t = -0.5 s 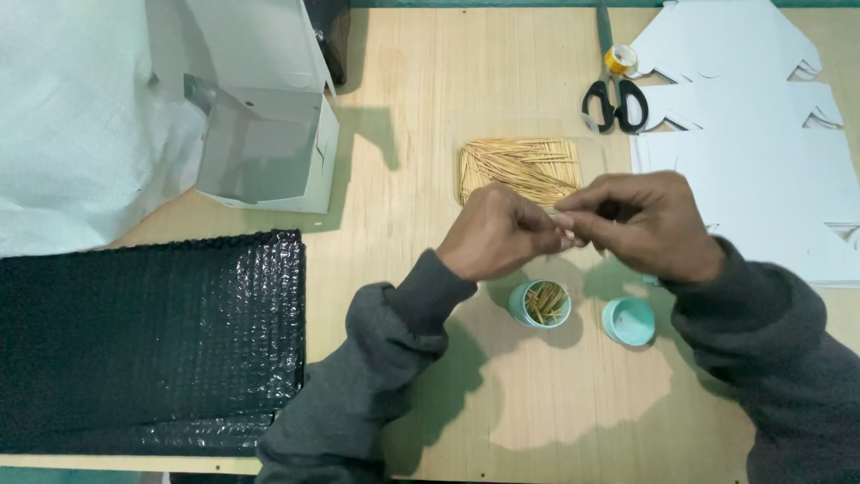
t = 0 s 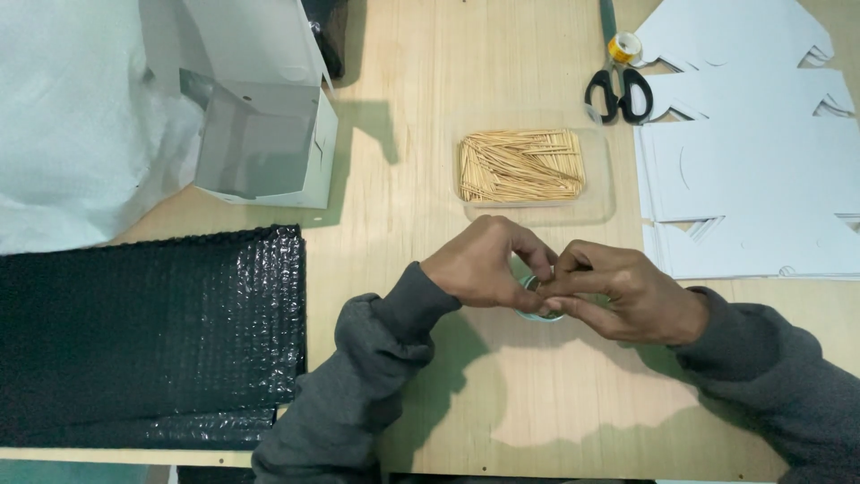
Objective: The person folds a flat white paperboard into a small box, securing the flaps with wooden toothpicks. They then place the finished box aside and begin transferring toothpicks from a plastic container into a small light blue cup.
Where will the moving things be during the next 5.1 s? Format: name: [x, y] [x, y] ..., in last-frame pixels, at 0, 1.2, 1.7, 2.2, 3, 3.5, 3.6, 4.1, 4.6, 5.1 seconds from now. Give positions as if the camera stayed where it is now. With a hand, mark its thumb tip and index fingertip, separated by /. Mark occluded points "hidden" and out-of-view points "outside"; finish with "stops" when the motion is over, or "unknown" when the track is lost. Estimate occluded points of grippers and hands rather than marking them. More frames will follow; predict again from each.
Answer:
small bunch of toothpicks: hidden [530, 157] [537, 133] [533, 127] [535, 130] [531, 135] [532, 136] [557, 248] [551, 290] [548, 294]
left hand: [546, 304]/[549, 286] [516, 166]/[512, 172] [522, 148]/[526, 167] [532, 145]/[520, 168] [543, 138]/[536, 150] [543, 143]/[535, 147] [548, 147]/[535, 151] [568, 250]/[567, 238] [547, 293]/[554, 280] [545, 289]/[553, 281]
right hand: [548, 297]/[543, 298] [543, 166]/[542, 163] [537, 135]/[531, 114] [528, 128]/[521, 101] [527, 114]/[526, 102] [523, 130]/[526, 122] [526, 128]/[528, 126] [562, 227]/[558, 222] [557, 277]/[553, 276] [556, 291]/[551, 287]

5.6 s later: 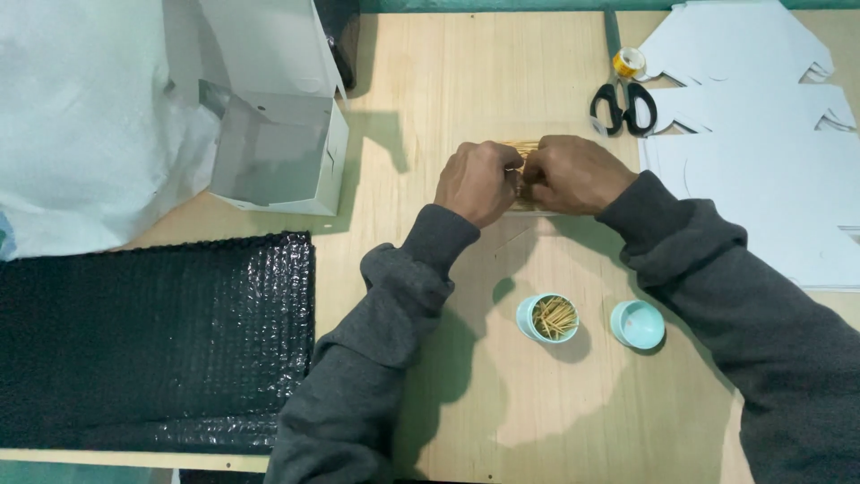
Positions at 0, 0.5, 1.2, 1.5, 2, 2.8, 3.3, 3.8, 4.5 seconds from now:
small bunch of toothpicks: hidden [532, 152] [535, 145] [535, 152] [539, 165] [550, 180] [557, 307] hidden hidden
left hand: [508, 172]/[518, 168] [507, 160]/[513, 161] [531, 148]/[534, 148] [539, 151]/[538, 149] [546, 170]/[546, 171] [561, 183]/[556, 186] [555, 313]/[551, 305] [498, 255]/[494, 254] [504, 197]/[509, 203]
right hand: [531, 194]/[535, 183] [539, 155]/[540, 145] [540, 140]/[539, 144] [536, 143]/[536, 140] [529, 144]/[528, 132] [550, 162]/[547, 134] [566, 302]/[560, 290] [535, 241]/[526, 239] [558, 185]/[551, 180]

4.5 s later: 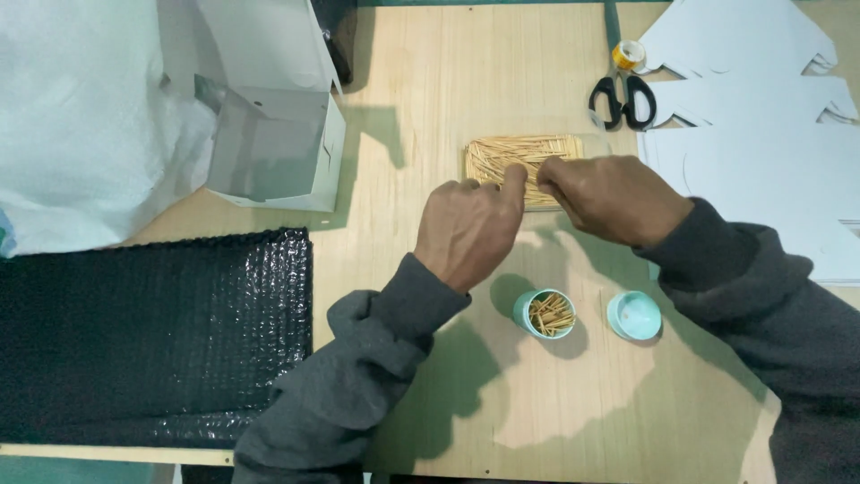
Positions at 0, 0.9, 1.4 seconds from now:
left hand: [501, 194]/[505, 199] [511, 151]/[489, 107] [539, 119]/[539, 125]
right hand: [556, 181]/[549, 176] [543, 151]/[547, 157] [530, 167]/[545, 155]

